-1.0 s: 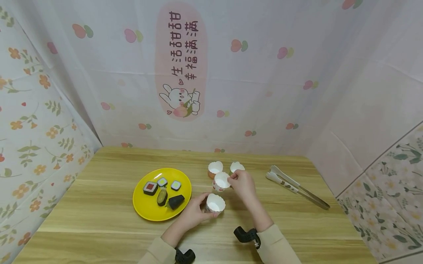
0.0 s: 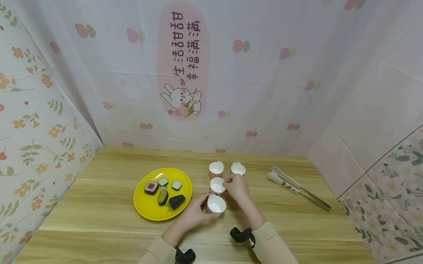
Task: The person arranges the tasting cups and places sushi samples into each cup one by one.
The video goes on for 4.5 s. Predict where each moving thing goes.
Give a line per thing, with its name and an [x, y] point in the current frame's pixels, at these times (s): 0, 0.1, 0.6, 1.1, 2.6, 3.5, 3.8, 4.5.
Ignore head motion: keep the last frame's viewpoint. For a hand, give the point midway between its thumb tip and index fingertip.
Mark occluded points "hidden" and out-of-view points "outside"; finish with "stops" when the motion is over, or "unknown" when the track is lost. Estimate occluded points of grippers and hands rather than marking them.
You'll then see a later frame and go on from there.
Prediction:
right hand: [227, 185] [227, 186] [226, 186] [226, 185] [229, 199] [226, 203] [225, 206] [227, 207]

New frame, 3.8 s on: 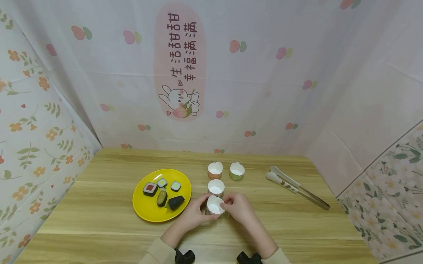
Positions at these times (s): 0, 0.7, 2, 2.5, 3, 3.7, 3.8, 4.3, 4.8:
pale pink paper cup: [215, 205] [216, 205] [217, 205] [220, 204] [224, 202] [235, 194] [237, 193] [241, 188] [243, 186]
right hand: [224, 206] [226, 207] [228, 206] [230, 204] [234, 202] [244, 193] [246, 192] [251, 187] [253, 186]

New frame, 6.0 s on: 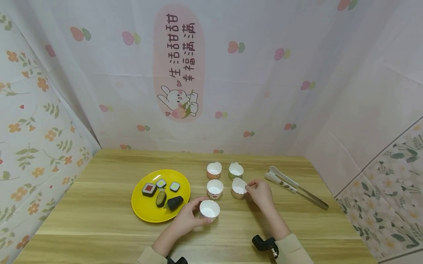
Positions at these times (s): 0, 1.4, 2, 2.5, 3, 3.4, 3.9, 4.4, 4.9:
left hand: [213, 211] [213, 210] [213, 210] [214, 211] [214, 211] [214, 210] [207, 202] [197, 194] [184, 187]
right hand: [249, 187] [237, 194] [223, 205] [220, 209] [221, 209] [221, 209] [223, 207] stops

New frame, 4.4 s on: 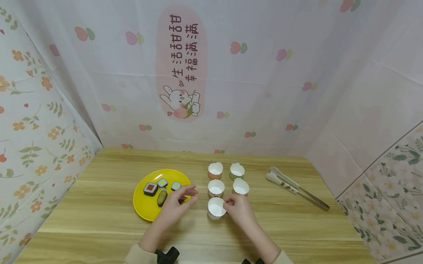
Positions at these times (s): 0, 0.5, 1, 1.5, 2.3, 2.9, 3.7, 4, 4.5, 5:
left hand: [199, 193] [185, 186] [169, 181] [155, 177] [141, 177] [130, 180] [132, 189] [133, 189] [136, 190] [140, 193]
right hand: [226, 206] [227, 206] [227, 206] [228, 205] [266, 197] [289, 193] [306, 189] [305, 190] [303, 191] [301, 191]

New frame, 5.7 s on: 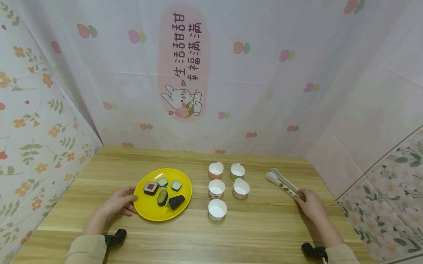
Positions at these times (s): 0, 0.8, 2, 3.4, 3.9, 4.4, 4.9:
white-tipped metal tongs: [293, 190] [289, 185] [242, 183] [209, 194] [202, 195] [199, 195] [197, 195]
right hand: [300, 195] [296, 189] [254, 188] [219, 195] [211, 195] [206, 195] [205, 196]

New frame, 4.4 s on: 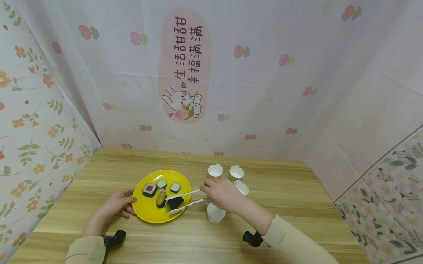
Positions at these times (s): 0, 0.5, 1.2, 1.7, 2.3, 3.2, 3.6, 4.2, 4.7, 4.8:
white-tipped metal tongs: [198, 197] [196, 197] [197, 198] [201, 197] [210, 187] [229, 172] [230, 172] stops
dark cone-shaped sushi hand roll: [175, 202] [175, 202] [176, 201] [178, 197] [189, 183] [211, 163] [213, 164] [215, 164] stops
right hand: [205, 196] [204, 197] [207, 200] [210, 200] [220, 191] [238, 179] [238, 180] stops

